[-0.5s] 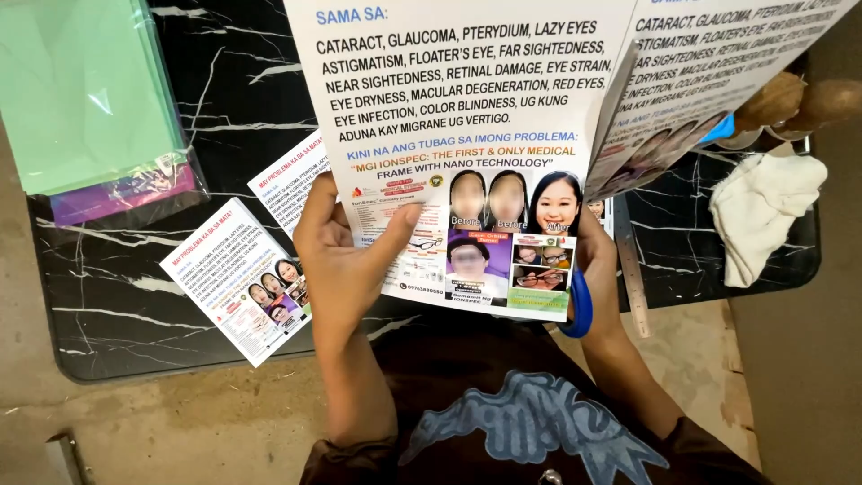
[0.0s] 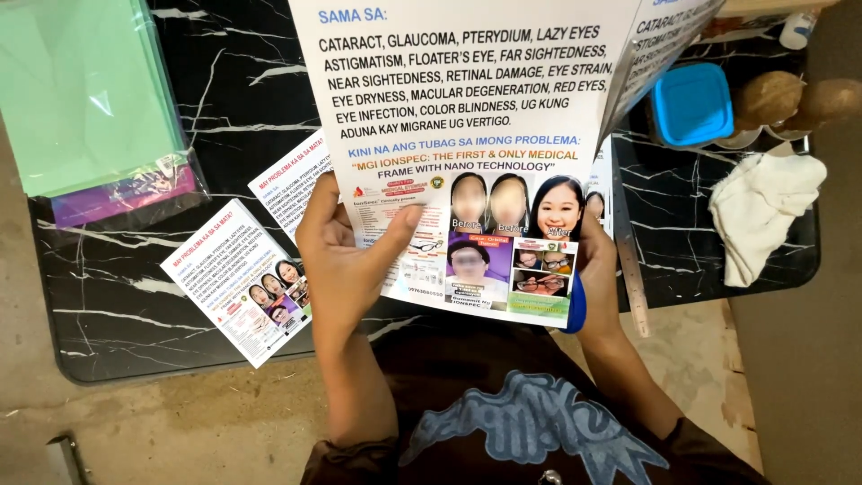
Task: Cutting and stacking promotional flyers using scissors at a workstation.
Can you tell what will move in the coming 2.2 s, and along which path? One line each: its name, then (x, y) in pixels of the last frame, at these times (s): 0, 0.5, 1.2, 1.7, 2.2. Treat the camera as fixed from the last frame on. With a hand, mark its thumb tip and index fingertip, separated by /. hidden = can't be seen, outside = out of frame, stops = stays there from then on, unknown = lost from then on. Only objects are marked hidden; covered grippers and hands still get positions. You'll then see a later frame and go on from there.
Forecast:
blue-handled scissors: (576, 302) (583, 290) (581, 289) (590, 284) (587, 283)
left hand: (414, 212)/(382, 179) (412, 214)/(382, 183) (410, 218)/(379, 187) (416, 225)/(387, 189) (369, 205)/(382, 190)
right hand: (527, 247)/(541, 210) (541, 226)/(545, 185) (576, 200)/(544, 188) (560, 209)/(559, 170) (548, 211)/(555, 172)

